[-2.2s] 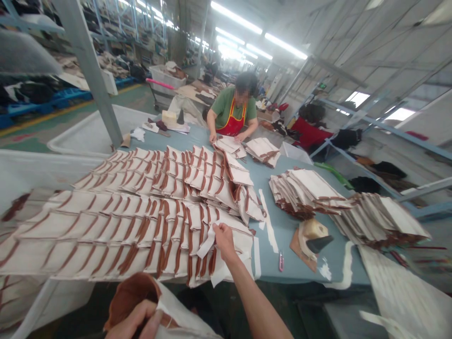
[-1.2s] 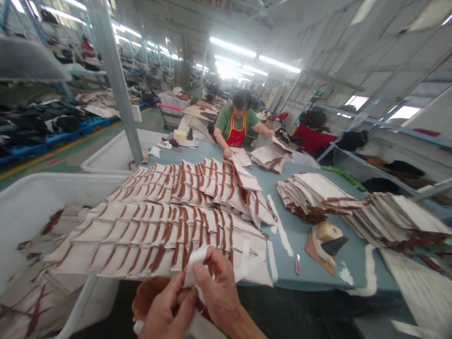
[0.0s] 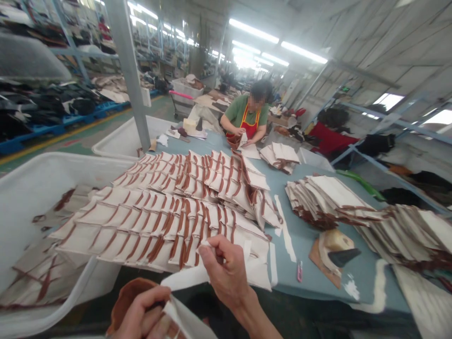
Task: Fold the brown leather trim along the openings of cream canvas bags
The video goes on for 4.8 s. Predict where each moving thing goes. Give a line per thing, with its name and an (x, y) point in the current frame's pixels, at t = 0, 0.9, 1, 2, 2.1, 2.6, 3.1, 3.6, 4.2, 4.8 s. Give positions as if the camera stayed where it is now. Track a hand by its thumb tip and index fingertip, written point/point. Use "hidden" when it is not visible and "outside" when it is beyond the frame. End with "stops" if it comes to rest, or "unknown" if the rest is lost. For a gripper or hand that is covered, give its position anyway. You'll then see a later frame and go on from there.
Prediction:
cream canvas bag with brown trim: hidden hidden (157, 329) outside outside outside (127, 334) (104, 337) outside outside
white tape strip: (185, 279) (198, 297) (191, 313) (175, 313) outside (146, 315) (161, 301) (133, 338) outside outside
right hand: (198, 247)/(197, 260) (196, 270)/(198, 284) (197, 275)/(201, 297) (142, 312)/(147, 321) (137, 317)/(146, 328) (139, 294)/(149, 308) (140, 293)/(148, 294) (125, 309)/(140, 313) (114, 317)/(144, 320) outside/(83, 327)

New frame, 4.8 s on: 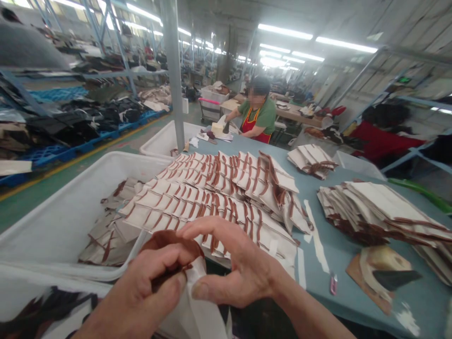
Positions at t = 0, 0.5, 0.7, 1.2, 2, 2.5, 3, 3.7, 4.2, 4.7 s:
cream canvas bag with brown trim: (185, 287) (184, 290) (180, 293) (181, 297) (179, 288) (191, 283) (198, 298) (195, 314) (188, 323) (191, 318)
white tape strip: (203, 309) (202, 325) (192, 324) (189, 323) (192, 322) (194, 329) (191, 326) outside outside outside
left hand: (185, 271)/(194, 286) (175, 279)/(184, 292) (173, 278)/(187, 279) (170, 294)/(193, 277) unknown
right hand: (186, 280)/(184, 245) (184, 284)/(208, 282) (183, 278)/(194, 285) (189, 281)/(190, 287) (201, 276)/(192, 287) (204, 271)/(202, 285) (204, 265)/(202, 298) (199, 290)/(198, 297) (200, 293)/(200, 306) (209, 272)/(204, 289)

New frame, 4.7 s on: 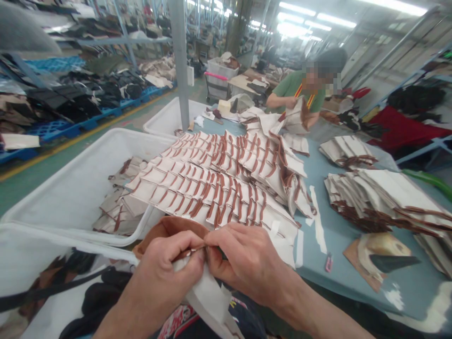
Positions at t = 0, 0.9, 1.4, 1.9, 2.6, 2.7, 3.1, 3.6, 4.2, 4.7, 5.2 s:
cream canvas bag with brown trim: (196, 278) (204, 274) (209, 274) (207, 278) (213, 273) (213, 275) (206, 276) (162, 252) (163, 271) hidden hidden
white tape strip: (210, 297) (201, 290) (202, 300) (210, 298) (217, 300) (215, 302) (225, 305) hidden hidden hidden hidden
left hand: (198, 251)/(204, 267) (211, 240)/(198, 270) (196, 256)/(190, 284) (209, 246)/(188, 290) (206, 272)/(201, 294) (206, 267)/(200, 291) (218, 277)/(192, 298) (224, 296)/(184, 313) (142, 249)/(144, 278) unknown
right hand: (214, 239)/(209, 254) (215, 247)/(214, 255) (210, 244)/(212, 263) (214, 254)/(223, 262) (206, 257)/(226, 272) (203, 262)/(227, 273) (217, 270)/(230, 286) (204, 277)/(215, 259) (159, 243)/(177, 240) (212, 219)/(211, 232) (241, 235)/(241, 246)

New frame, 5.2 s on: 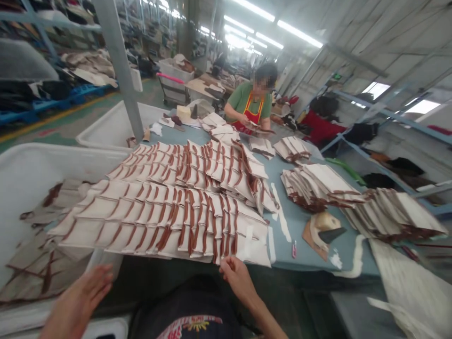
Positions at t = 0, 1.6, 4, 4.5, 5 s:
cream canvas bag with brown trim: (255, 164) (255, 164) (251, 160) (264, 137) (237, 240)
left hand: (108, 255)/(115, 260) (216, 220)/(209, 227) unknown
right hand: (219, 258)/(221, 268) (261, 265)/(254, 255) (252, 165)/(254, 161) (281, 128)/(276, 137) (258, 208)/(248, 217)

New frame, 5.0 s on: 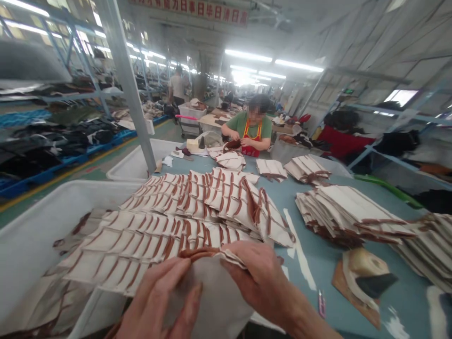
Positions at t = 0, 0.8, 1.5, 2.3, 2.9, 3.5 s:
cream canvas bag with brown trim: (210, 294) outside outside outside outside outside
left hand: (186, 280)/(186, 259) outside outside outside outside outside
right hand: (222, 256)/(215, 266) outside outside outside outside outside

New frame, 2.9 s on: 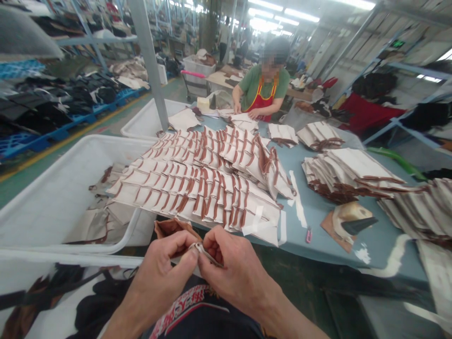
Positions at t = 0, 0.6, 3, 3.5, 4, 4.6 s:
cream canvas bag with brown trim: (194, 256) (193, 270) hidden (188, 256) (176, 243) (181, 234)
left hand: (196, 249)/(198, 265) (185, 249)/(191, 263) unknown
right hand: (199, 251)/(206, 256) (185, 251)/(198, 255) unknown

